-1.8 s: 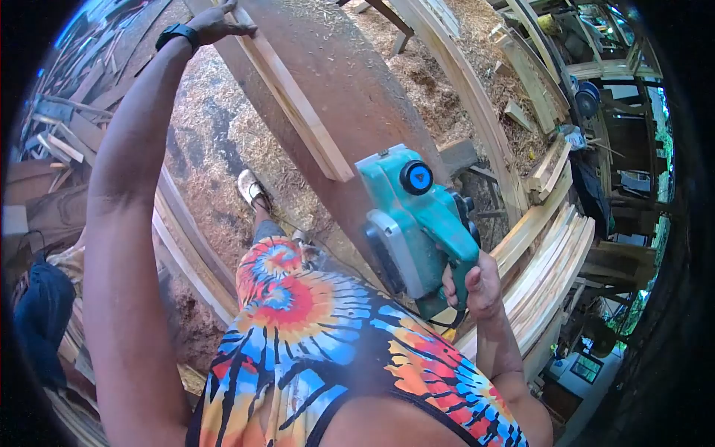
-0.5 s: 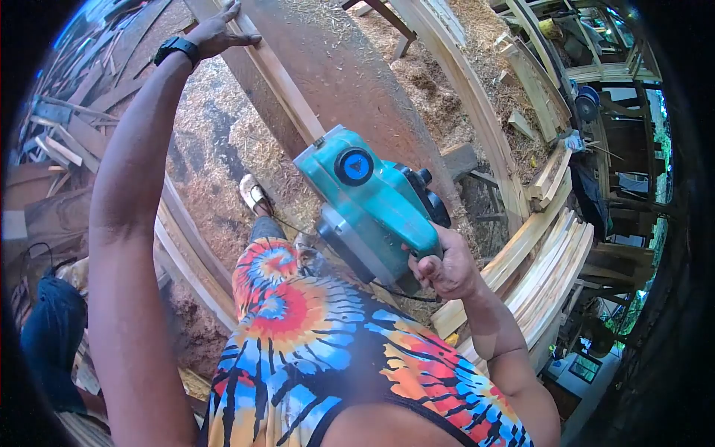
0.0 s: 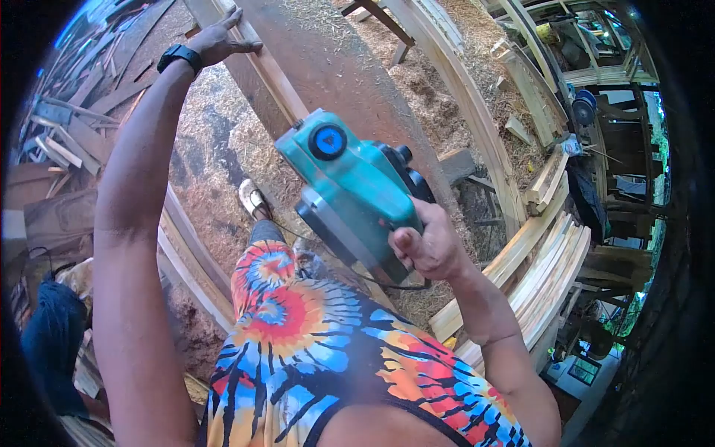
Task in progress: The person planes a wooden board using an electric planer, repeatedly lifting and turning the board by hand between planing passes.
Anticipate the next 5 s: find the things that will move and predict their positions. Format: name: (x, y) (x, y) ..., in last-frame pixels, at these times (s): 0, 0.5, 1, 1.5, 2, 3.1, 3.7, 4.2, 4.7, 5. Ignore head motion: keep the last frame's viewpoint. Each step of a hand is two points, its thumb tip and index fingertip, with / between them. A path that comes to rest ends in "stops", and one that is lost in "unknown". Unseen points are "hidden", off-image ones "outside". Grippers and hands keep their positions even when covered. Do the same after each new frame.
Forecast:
teal electric planer: (355, 196) (396, 204) (441, 231) (443, 228) (445, 226) (444, 226) (447, 226) (446, 225) (442, 226) (440, 225)
long wooden board: (248, 47) (249, 66) (249, 70) outside hidden hidden hidden hidden (264, 9) (249, 65)
left hand: (257, 50)/(232, 9) (251, 60)/(226, 46) (355, 192)/(302, 160) (372, 165)/(338, 150) outside outside outside outside (385, 147)/(323, 105) (350, 188)/(306, 159)
right hand: (396, 236)/(382, 220) (415, 235)/(411, 194) (448, 234)/(452, 221) (446, 236)/(451, 219) (446, 237)/(451, 220) (445, 238)/(448, 222) (447, 239)/(449, 221) (445, 239)/(449, 222) (469, 232)/(451, 216) (471, 228)/(448, 218)

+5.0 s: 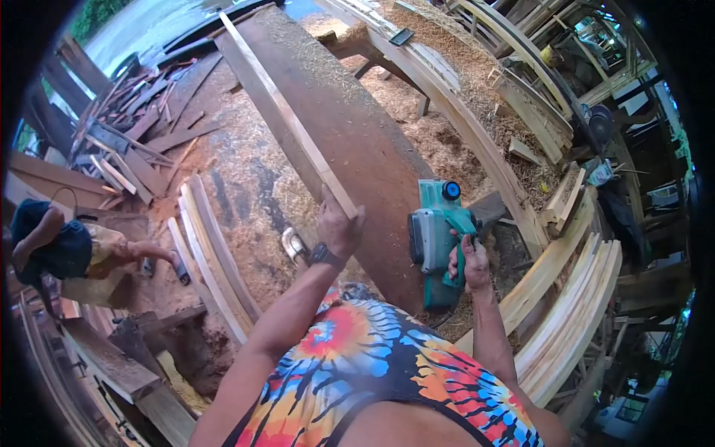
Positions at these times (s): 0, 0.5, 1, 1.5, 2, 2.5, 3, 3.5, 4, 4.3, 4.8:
teal electric planer: (441, 238) (414, 243) (364, 211) (353, 191) (298, 128) (365, 218) (344, 183) (293, 109) (416, 216) (444, 252) (447, 252)
long wooden board: (277, 112) (279, 115) (275, 106) (271, 102) (268, 91) (276, 102) (271, 98) (261, 91) (273, 107) (272, 103) (244, 53)
left hand: (361, 209)/(323, 184) (307, 183)/(286, 152) (285, 102)/(266, 71) (267, 86)/(263, 67) (265, 82)/(263, 68) (267, 85)/(273, 81) (265, 87)/(272, 78) (249, 100)/(249, 73) (357, 238)/(326, 196) (363, 210)/(323, 183) (300, 101)/(275, 118)
right hand: (468, 235)/(451, 233) (459, 251)/(437, 254) (379, 246)/(387, 241) (358, 219)/(369, 214) (300, 93)/(309, 124) (395, 247)/(393, 260) (368, 198)/(372, 217) (275, 85)/(290, 100) (424, 212)/(432, 211) (453, 249)/(456, 247) (452, 262)/(454, 250)

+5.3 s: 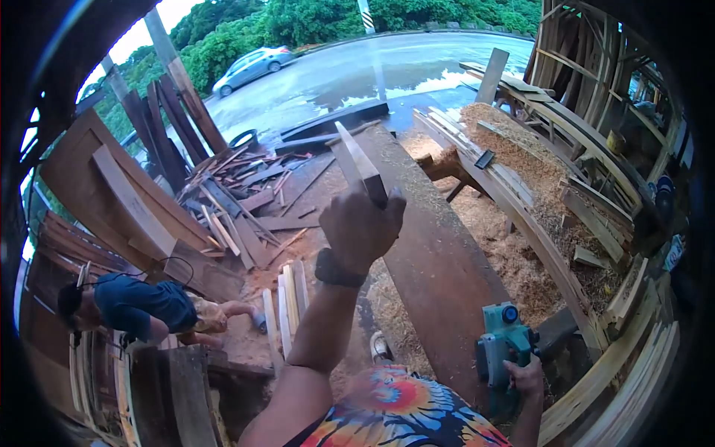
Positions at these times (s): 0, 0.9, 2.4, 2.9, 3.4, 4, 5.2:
teal electric planer: (506, 352) (505, 351) (505, 349) (493, 344) (436, 317) (408, 273) (335, 133)
long wooden board: (355, 160) (360, 150) (374, 212) (385, 233) (383, 215) stops
left hand: (397, 197)/(372, 202) (399, 178)/(379, 186) (435, 295)/(419, 279) (440, 321)/(414, 293) (415, 375)/(424, 360) (416, 393)/(433, 388) (356, 257)/(361, 260)
right hand: (506, 364)/(512, 355) (505, 364)/(511, 354) (512, 359)/(513, 356) (503, 352)/(506, 350) (436, 339)/(448, 331) (406, 298)/(419, 293) (327, 123)/(334, 129)

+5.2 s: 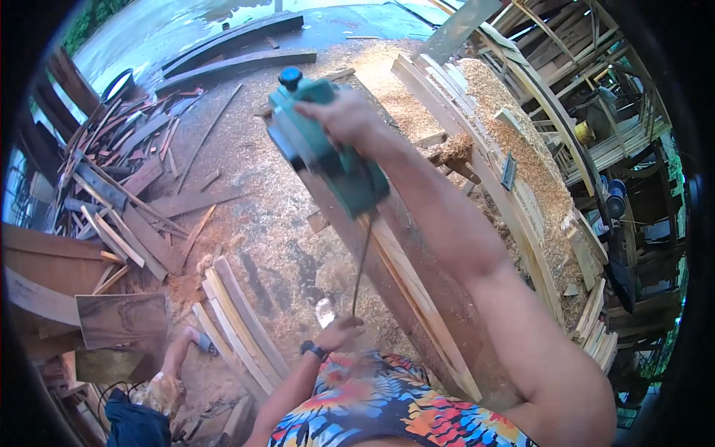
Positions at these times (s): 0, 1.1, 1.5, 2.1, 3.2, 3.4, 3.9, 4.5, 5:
teal electric planer: (322, 140) (526, 403) (523, 404) (524, 403) (523, 402) (523, 403) (523, 402) (524, 411) (510, 428)
long wooden board: (374, 229) (374, 229) (368, 243) (419, 233) (468, 282) (471, 299) (483, 333) (426, 328) (435, 343)
left hand: (361, 330)/(361, 323) (464, 398)/(446, 377) (468, 376)/(449, 369) (563, 427)/(540, 434) (574, 432)/(557, 435) (573, 436)/(555, 439) (571, 436)/(556, 441) (471, 385)/(454, 383) (453, 394)/(443, 380)
right hand: (298, 109)/(316, 124) (541, 397)/(533, 395) (529, 404)/(531, 402) (527, 407)/(529, 402) (526, 408)/(527, 401) (526, 408)/(528, 402) (524, 407)/(526, 400) (531, 415)/(530, 408) (514, 442)/(516, 427)

